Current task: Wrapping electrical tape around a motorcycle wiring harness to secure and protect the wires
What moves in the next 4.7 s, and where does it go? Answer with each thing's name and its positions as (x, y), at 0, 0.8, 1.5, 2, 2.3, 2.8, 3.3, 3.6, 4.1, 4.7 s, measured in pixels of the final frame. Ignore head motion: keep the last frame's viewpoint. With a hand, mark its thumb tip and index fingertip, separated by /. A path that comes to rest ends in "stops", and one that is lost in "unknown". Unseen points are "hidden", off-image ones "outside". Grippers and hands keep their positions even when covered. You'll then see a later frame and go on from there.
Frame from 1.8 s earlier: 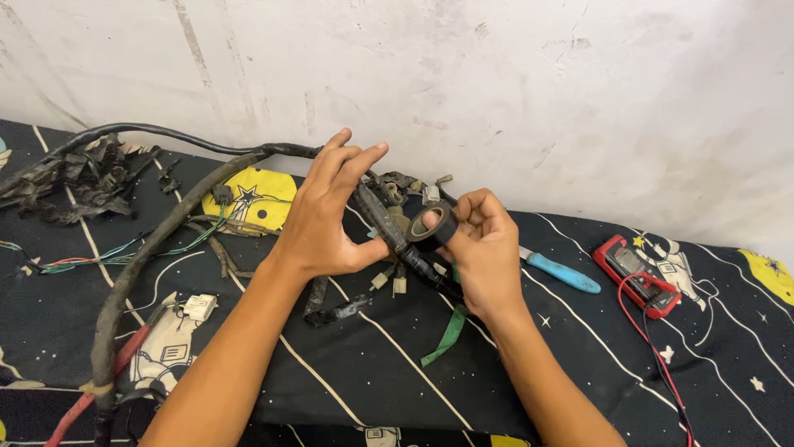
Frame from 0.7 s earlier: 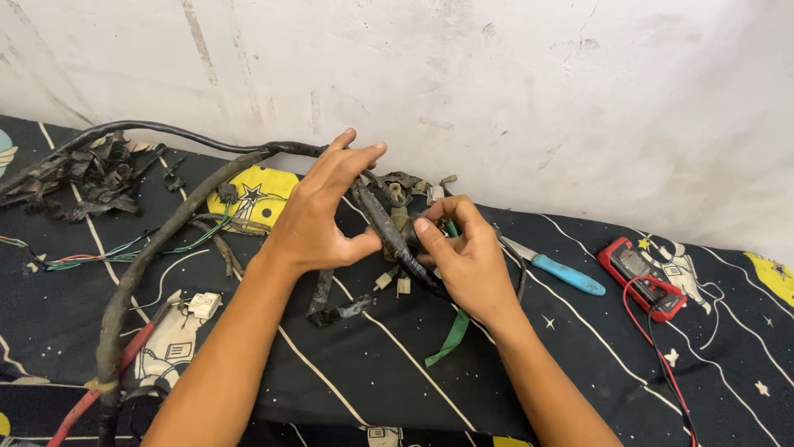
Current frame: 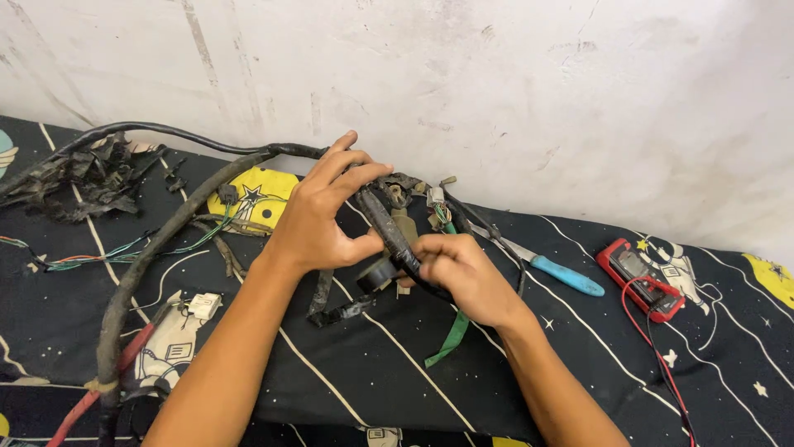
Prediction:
black electrical tape roll: (377, 276) (368, 266) (412, 250) (433, 228) (433, 231) (429, 224) (417, 248) (378, 268) (368, 266) (395, 236)
left hand: (377, 229)/(392, 172) (376, 229)/(392, 172) (380, 227)/(394, 170) (377, 227)/(391, 170) (376, 230)/(390, 174) (377, 228)/(390, 174) (379, 231)/(389, 179) (378, 230)/(388, 179) (380, 230)/(389, 177) (383, 228)/(387, 155)
right hand: (410, 267)/(404, 277) (385, 259)/(379, 235) (417, 239)/(429, 219) (425, 213)/(428, 212) (431, 218)/(453, 226) (434, 225)/(455, 213) (416, 232)/(417, 243) (397, 290)/(398, 251) (377, 263)/(395, 213) (406, 229)/(394, 211)

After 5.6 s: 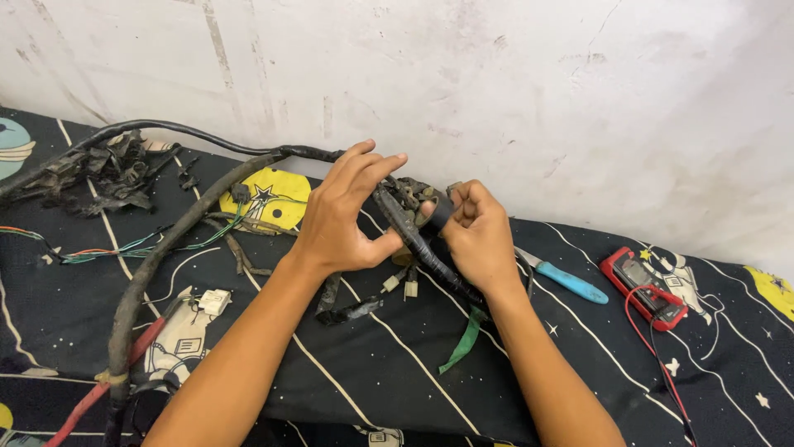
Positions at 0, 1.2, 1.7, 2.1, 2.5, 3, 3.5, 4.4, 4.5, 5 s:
black electrical tape roll: (433, 212) (392, 252) (379, 260) (374, 252) (370, 254) (420, 219) (430, 211) (422, 220) (423, 221) (410, 225)
left hand: (394, 229)/(406, 158) (390, 229)/(403, 171) (391, 230)/(402, 177) (394, 226)/(401, 171) (391, 227)/(402, 172) (392, 226)/(400, 174) (389, 223)/(402, 173) (384, 226)/(398, 177) (386, 226)/(400, 177) (371, 204)/(394, 165)
right hand: (425, 203)/(446, 208) (419, 221)/(423, 251) (390, 279)/(410, 269) (381, 251)/(410, 212) (388, 247)/(389, 234) (426, 211)/(423, 207) (423, 201)/(426, 211) (438, 234)/(422, 193) (435, 240)/(419, 198) (418, 233)/(419, 220)

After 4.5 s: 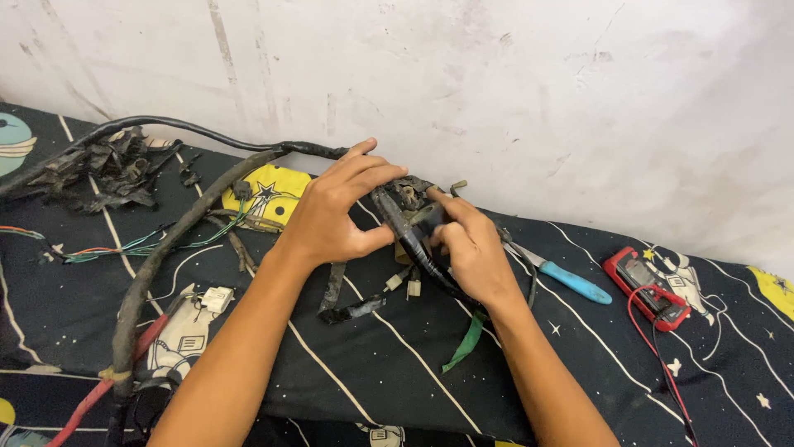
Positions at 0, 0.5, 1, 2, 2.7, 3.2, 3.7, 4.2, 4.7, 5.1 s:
black electrical tape roll: (427, 220) (414, 223) (394, 233) (366, 245) (404, 218) (422, 206) (426, 210) (422, 221) stops
left hand: (390, 224)/(405, 175) (375, 203)/(399, 163) (377, 202)/(402, 166) (395, 212)/(393, 165) (397, 201)/(395, 158) (401, 201)/(398, 160) (400, 204)/(400, 165) (394, 203)/(397, 165) (385, 201)/(390, 148) (356, 212)/(386, 174)
right hand: (439, 239)/(423, 197) (422, 232)/(423, 218) (411, 232)/(417, 236) (370, 249)/(406, 240) (416, 213)/(415, 195) (424, 203)/(431, 196) (422, 203)/(442, 190) (433, 235)/(434, 211) (417, 214)/(413, 211) (414, 222)/(413, 191)

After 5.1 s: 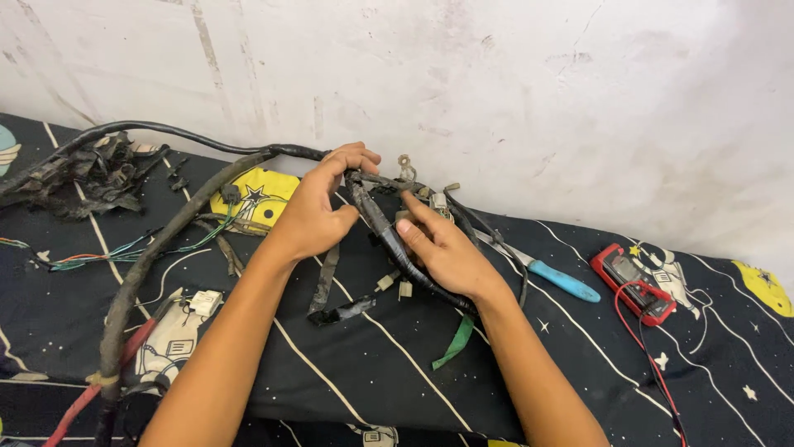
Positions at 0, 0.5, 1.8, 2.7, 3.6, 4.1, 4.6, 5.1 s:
black electrical tape roll: (407, 223) (409, 233) (342, 244) (336, 254) (372, 226) (405, 202) (409, 198) (408, 193)
black motorcycle wiring harness: (368, 205) (367, 211) (354, 208) (343, 206) (356, 189) (368, 186) stops
left hand: (347, 214)/(376, 175) (354, 193)/(378, 181) (300, 179)/(359, 154) (304, 184)/(352, 159) (333, 183)/(320, 149) (376, 209)/(387, 204) (391, 218)/(388, 209) (397, 210)/(393, 201)
right hand: (404, 222)/(403, 192) (398, 226)/(409, 174) (362, 276)/(366, 259) (351, 244)/(366, 211) (373, 216)/(368, 199) (390, 187)/(386, 196) (432, 193)/(425, 195) (419, 182)/(408, 183)

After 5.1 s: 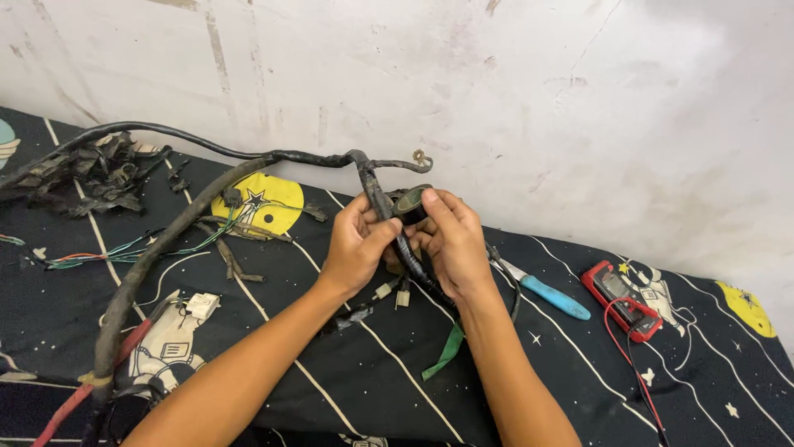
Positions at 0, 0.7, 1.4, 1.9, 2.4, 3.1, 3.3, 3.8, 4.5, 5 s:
black electrical tape roll: (412, 204) (402, 209) (403, 214) (408, 214) (401, 220) (363, 223) (364, 223) (355, 230) (369, 222) (376, 216)
left hand: (401, 220)/(396, 210) (373, 206)/(386, 209) (393, 222)/(402, 198) (391, 215)/(396, 209) (396, 220)/(386, 225) (402, 239)/(370, 233) (404, 233)/(366, 238) (369, 189)/(365, 223) (351, 205)/(365, 222) (355, 226)/(389, 213)
right hand: (424, 193)/(411, 194) (420, 193)/(421, 211) (417, 201)/(420, 218) (430, 195)/(421, 213) (406, 213)/(408, 219) (397, 228)/(392, 229) (389, 260)/(388, 225) (387, 251)/(384, 235) (386, 249)/(392, 213) (372, 252)/(397, 184)

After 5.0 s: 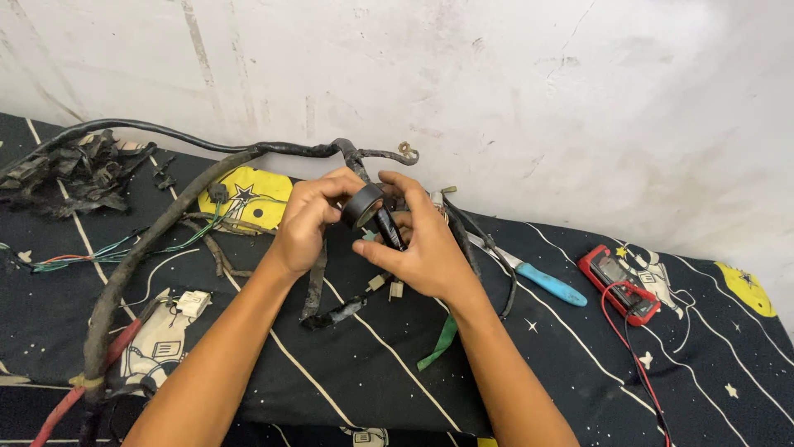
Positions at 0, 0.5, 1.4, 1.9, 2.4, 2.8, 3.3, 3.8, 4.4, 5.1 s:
black electrical tape roll: (361, 206) (369, 201) (399, 182) (399, 184) (397, 190) (394, 195) hidden hidden hidden hidden
black motorcycle wiring harness: (360, 175) (356, 159) (366, 182) (363, 181) (362, 184) (365, 183) stops
left hand: (339, 218)/(374, 203) (346, 206)/(370, 177) (372, 197)/(367, 178) (372, 199)/(364, 176) (370, 203)/(366, 172) (374, 199)/(370, 168) (367, 199)/(365, 171) (362, 198)/(369, 171) (370, 199)/(369, 166) (374, 196)/(354, 170)
right hand: (358, 243)/(382, 173) (357, 226)/(382, 172) (397, 198)/(417, 152) (398, 198)/(416, 167) (390, 200)/(418, 194) (393, 202)/(411, 200) (370, 232)/(385, 201) (375, 232)/(385, 202) (375, 231)/(388, 198) (381, 229)/(386, 195)

